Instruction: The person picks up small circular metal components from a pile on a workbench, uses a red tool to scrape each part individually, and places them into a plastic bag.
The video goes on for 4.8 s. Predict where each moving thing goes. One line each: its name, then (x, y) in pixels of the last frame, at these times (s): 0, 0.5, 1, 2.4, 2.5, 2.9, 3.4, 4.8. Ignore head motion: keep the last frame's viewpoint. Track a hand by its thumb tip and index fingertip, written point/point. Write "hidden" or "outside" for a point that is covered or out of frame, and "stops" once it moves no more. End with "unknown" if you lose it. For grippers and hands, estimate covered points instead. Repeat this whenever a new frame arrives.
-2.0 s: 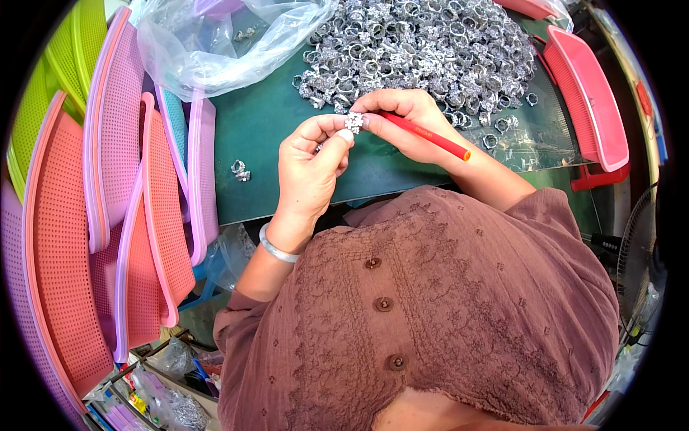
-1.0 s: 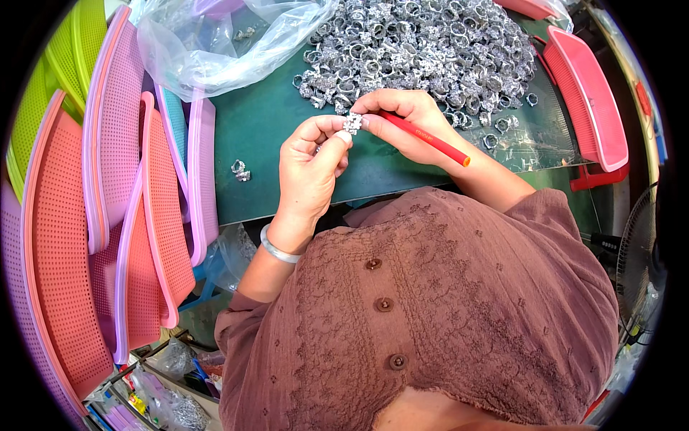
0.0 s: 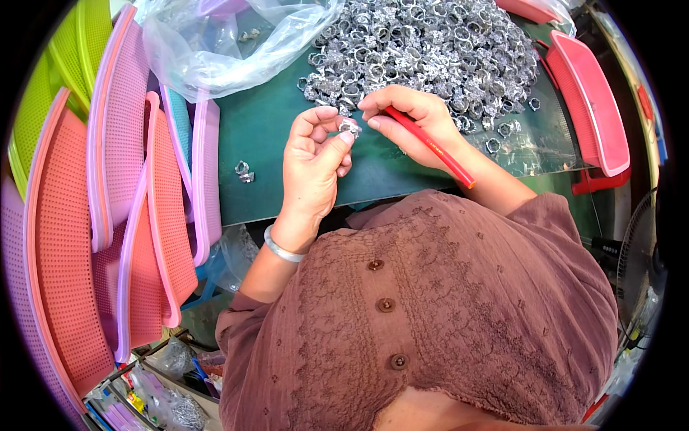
red pen-shaped scraping tool: (428, 144) (449, 133) (453, 128) (447, 135) (447, 136) (452, 134) stops
ornate silver metal ring: (349, 128) (326, 129) hidden hidden hidden hidden hidden hidden
ornate silver metal ring: (330, 155) (317, 143) hidden hidden hidden hidden hidden hidden
left hand: (346, 132)/(336, 113) (308, 117)/(334, 110) (253, 22)/(245, 10) (384, 91)/(391, 86) (388, 92)/(392, 84) (396, 108)/(382, 73) stops
right hand: (375, 119)/(365, 107) (396, 105)/(390, 94) (416, 93)/(413, 81) (401, 103)/(397, 80) (401, 105)/(398, 80) (405, 104)/(402, 83) stops

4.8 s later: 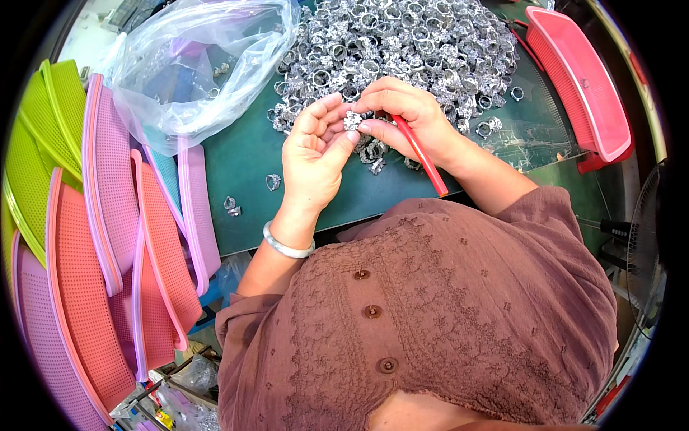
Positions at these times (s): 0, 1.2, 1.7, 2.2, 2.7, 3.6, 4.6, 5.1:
ornate silver metal ring: (352, 121) (353, 121) (347, 119) (347, 119) (345, 120) (345, 120) (343, 119) (337, 122)
left hand: (357, 134)/(338, 96) (355, 134)/(336, 94) (348, 130)/(346, 104) (342, 130)/(346, 104) (341, 127)/(346, 104) (338, 128)/(346, 106) (341, 126)/(340, 99) (339, 133)/(313, 89)

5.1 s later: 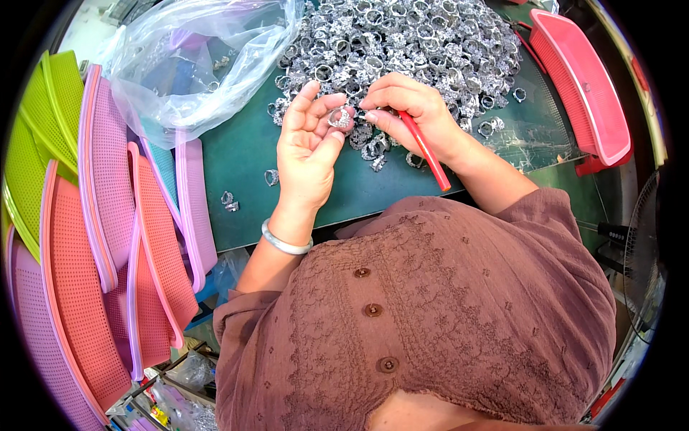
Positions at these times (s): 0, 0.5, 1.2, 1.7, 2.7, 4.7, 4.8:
ornate silver metal ring: (339, 117) (334, 121) (327, 127) (324, 138) stops
left hand: (341, 128)/(316, 83) (334, 99)/(326, 86) (361, 114)/(353, 101) (361, 130)/(349, 103) (359, 129)/(339, 92) (356, 130)/(344, 94) (355, 129)/(345, 95)
right hand: (372, 118)/(370, 107) (372, 113)/(368, 103) (375, 109)/(369, 90) unknown

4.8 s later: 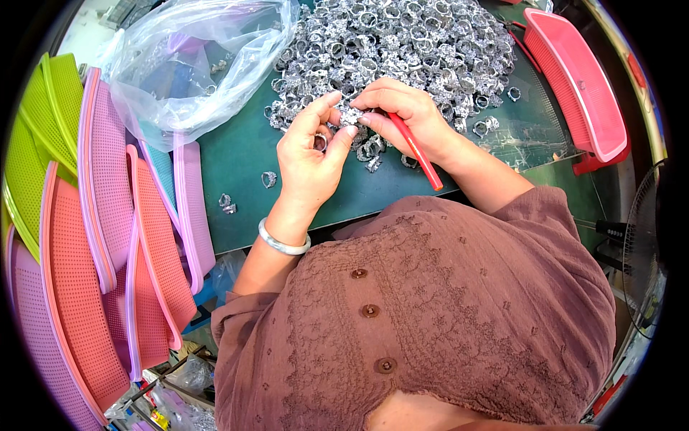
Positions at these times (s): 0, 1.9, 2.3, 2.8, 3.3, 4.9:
ornate silver metal ring: hidden (319, 79) (345, 105) (343, 111) stops
left hand: (351, 131)/(339, 97) (315, 84)/(318, 78) (341, 120)/(347, 109) (335, 122)/(345, 111) stops

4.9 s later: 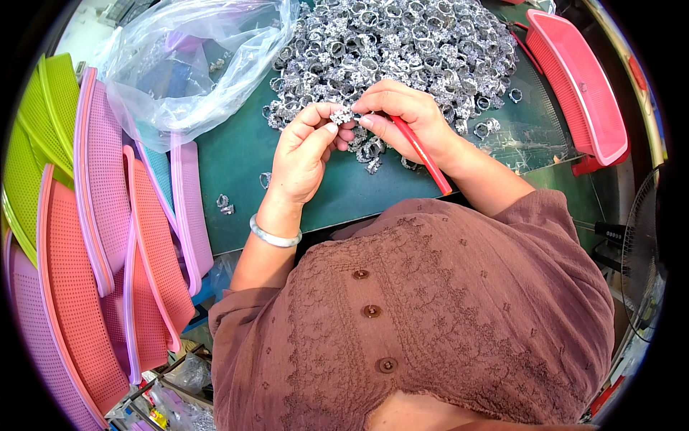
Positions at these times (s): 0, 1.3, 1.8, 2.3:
left hand: (332, 123)/(344, 110) (332, 124)/(344, 110) (334, 122)/(344, 114) (342, 126)/(312, 86)

